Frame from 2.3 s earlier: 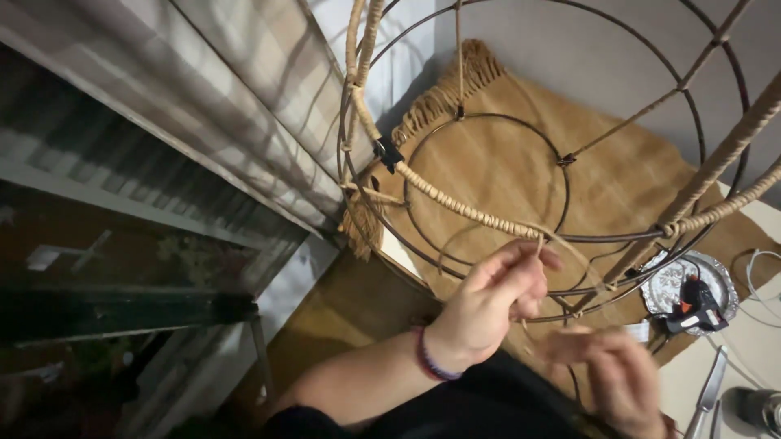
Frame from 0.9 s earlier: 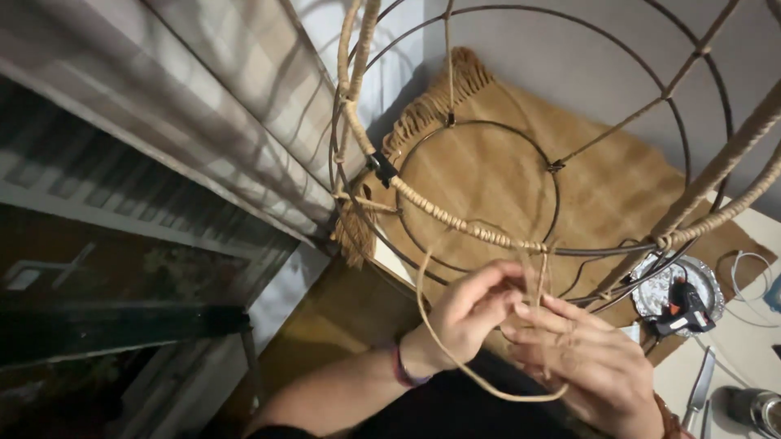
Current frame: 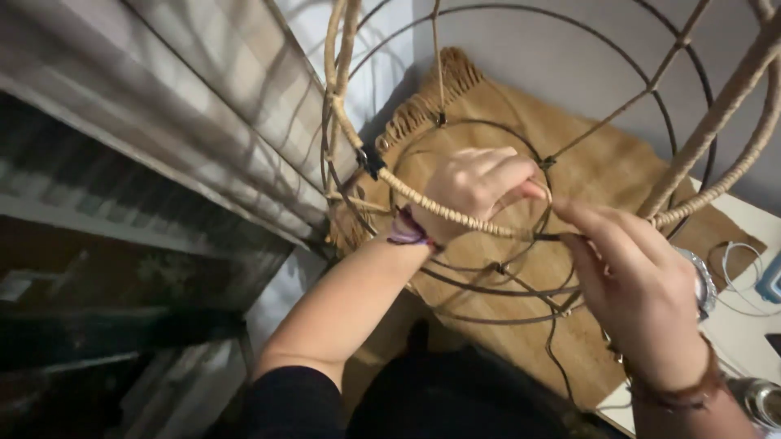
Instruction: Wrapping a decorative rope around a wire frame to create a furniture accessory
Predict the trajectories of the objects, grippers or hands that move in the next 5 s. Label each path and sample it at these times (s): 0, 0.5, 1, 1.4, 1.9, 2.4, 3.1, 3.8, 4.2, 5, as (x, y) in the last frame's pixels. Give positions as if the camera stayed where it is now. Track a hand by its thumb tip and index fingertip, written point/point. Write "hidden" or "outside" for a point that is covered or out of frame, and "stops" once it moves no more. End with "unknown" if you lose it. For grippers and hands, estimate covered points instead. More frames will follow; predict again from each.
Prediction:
tan jute rope: (545, 205) (544, 290) (507, 249) (505, 324) (539, 186) (535, 294) (520, 309) (567, 277) (541, 243) (569, 204)
left hand: (547, 196)/(532, 176) (494, 237)/(493, 206) (477, 272)/(507, 236) (502, 275)/(514, 303) (542, 163)/(537, 150) (483, 231)/(470, 179) (506, 251)/(526, 249) (514, 192)/(501, 105) (545, 253)/(558, 286) (577, 210)/(560, 164)
right hand: (573, 229)/(558, 207) (590, 340)/(562, 322) (755, 368)/(769, 401) (735, 312)/(723, 324) (593, 243)/(599, 220) (581, 346)/(556, 343) (752, 311)/(719, 309) (634, 303)/(616, 311) (695, 347)/(676, 342) (552, 219)/(576, 244)

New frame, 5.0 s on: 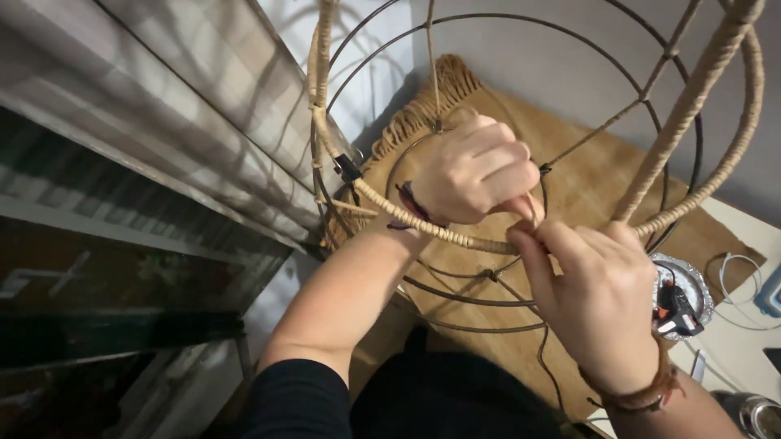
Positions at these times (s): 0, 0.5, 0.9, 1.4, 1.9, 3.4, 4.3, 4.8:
tan jute rope: (535, 217) (557, 261) (522, 270) (517, 278) (520, 283) (528, 257) (525, 327) (552, 222)
left hand: (537, 223)/(527, 177) (508, 272)/(561, 261) (522, 269)/(526, 269) (516, 311)/(518, 288) (517, 308)/(533, 326) (495, 207)/(486, 129) (524, 316)/(540, 318) (560, 196)/(547, 187)
right hand: (520, 230)/(543, 256) (603, 357)/(580, 364) (574, 369)/(542, 365) (582, 261)/(564, 261) (579, 257)/(558, 260) (564, 245)/(536, 254) (589, 420)/(558, 383) (552, 251)/(550, 244)

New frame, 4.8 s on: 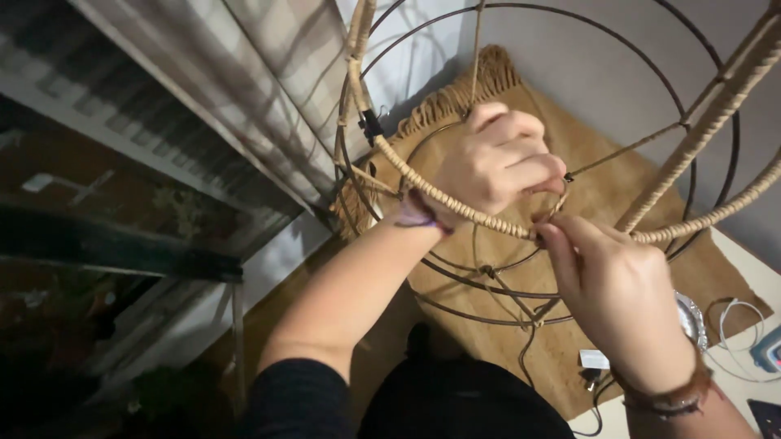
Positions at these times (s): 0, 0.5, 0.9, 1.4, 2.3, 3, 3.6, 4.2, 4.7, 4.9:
tan jute rope: (555, 205) (536, 287) (524, 296) (549, 207) (526, 295) (560, 205) (515, 312) (580, 197) (537, 338) (522, 333)
left hand: (569, 180)/(558, 171) (488, 263)/(501, 268) (533, 250)/(531, 258) (552, 179)/(549, 196) (528, 264)/(551, 297) (551, 187)/(564, 193) (535, 262)/(552, 278) (594, 183)/(606, 130) (559, 262)/(594, 274) (549, 263)/(586, 274)
right hand: (548, 232)/(548, 227) (567, 343)/(547, 342) (579, 375)/(511, 356) (562, 237)/(557, 227) (556, 365)/(522, 362) (550, 226)/(550, 215) (545, 389)/(519, 396) (565, 224)/(553, 218) (540, 394)/(518, 358) (618, 299)/(597, 291)

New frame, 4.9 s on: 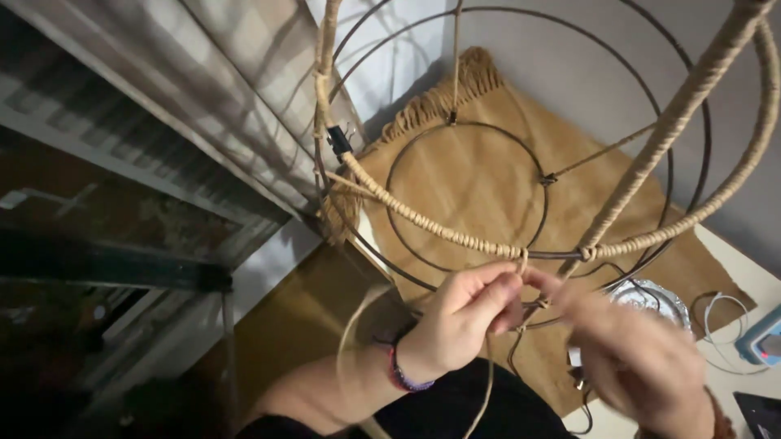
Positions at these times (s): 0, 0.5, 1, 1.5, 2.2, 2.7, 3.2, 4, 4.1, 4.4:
tan jute rope: (491, 348) (472, 308) (551, 250) (516, 262) (540, 246) (512, 311) (554, 233) (528, 275) (522, 255) (559, 217)
left hand: (516, 277)/(554, 286) (530, 245)/(522, 251) (542, 198)/(533, 125) (517, 270)/(551, 271) (583, 195)/(590, 152) (532, 265)/(560, 270) (594, 194)/(595, 191) (539, 261)/(563, 268) (534, 266)/(544, 265) (587, 178)/(570, 178)
right hand: (587, 311)/(564, 303) (551, 245)/(533, 234) (581, 271)/(568, 271) (526, 371)/(513, 349) (576, 258)/(556, 256) (528, 369)/(519, 343) (550, 243)/(563, 231) (566, 353)/(539, 338) (637, 276)/(636, 255) (553, 235)/(563, 229)

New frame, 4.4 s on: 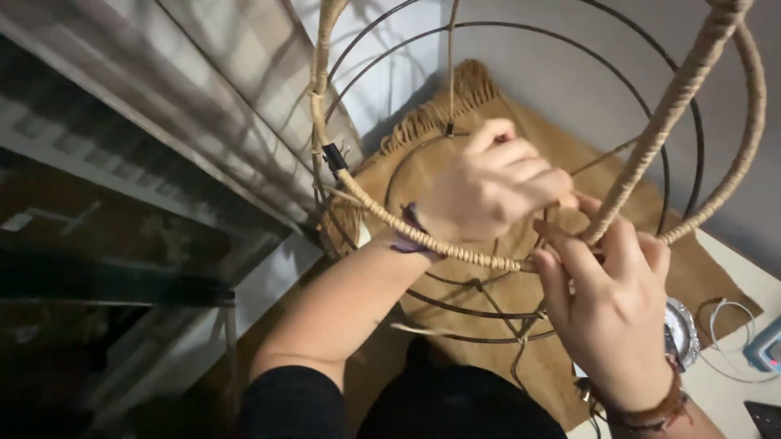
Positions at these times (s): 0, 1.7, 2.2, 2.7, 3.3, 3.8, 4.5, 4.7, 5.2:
tan jute rope: (545, 226) (542, 306) (513, 261) (614, 263) (525, 268) (577, 232) (559, 309) (539, 271) (587, 242)
left hand: (570, 186)/(555, 186) (524, 275)/(535, 275) (502, 256)/(522, 266) (559, 187)/(553, 136) (497, 278)/(535, 271) (588, 231)/(561, 196) (559, 286)/(577, 313) (532, 283)/(534, 297) (618, 250)/(586, 210)
right hand: (540, 244)/(550, 237) (527, 367)/(532, 358) (616, 275)/(596, 261) (594, 304)/(578, 294) (624, 378)/(612, 321) (569, 249)/(603, 236) (551, 397)/(538, 377) (665, 401)/(607, 338) (587, 251)/(605, 233)

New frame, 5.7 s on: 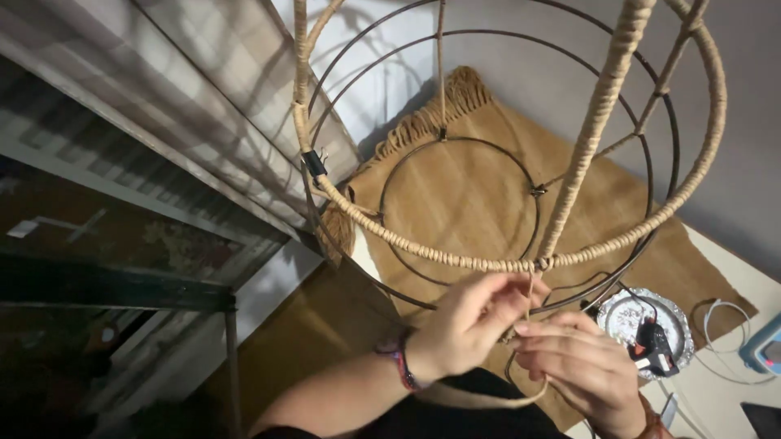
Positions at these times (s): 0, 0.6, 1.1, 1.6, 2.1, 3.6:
tan jute rope: (530, 320) (546, 230) (601, 242) (526, 297) (522, 254) (507, 261)
left hand: (522, 288)/(535, 292) (547, 218)/(528, 198) (519, 213)/(520, 167) (523, 291)/(529, 300) (530, 254)/(535, 248) (505, 257)/(521, 269)
right hand: (530, 379)/(523, 370) (579, 255)/(588, 260) (575, 333)/(561, 324) (517, 346)/(510, 336) (535, 249)/(523, 240) (284, 152)/(321, 154)

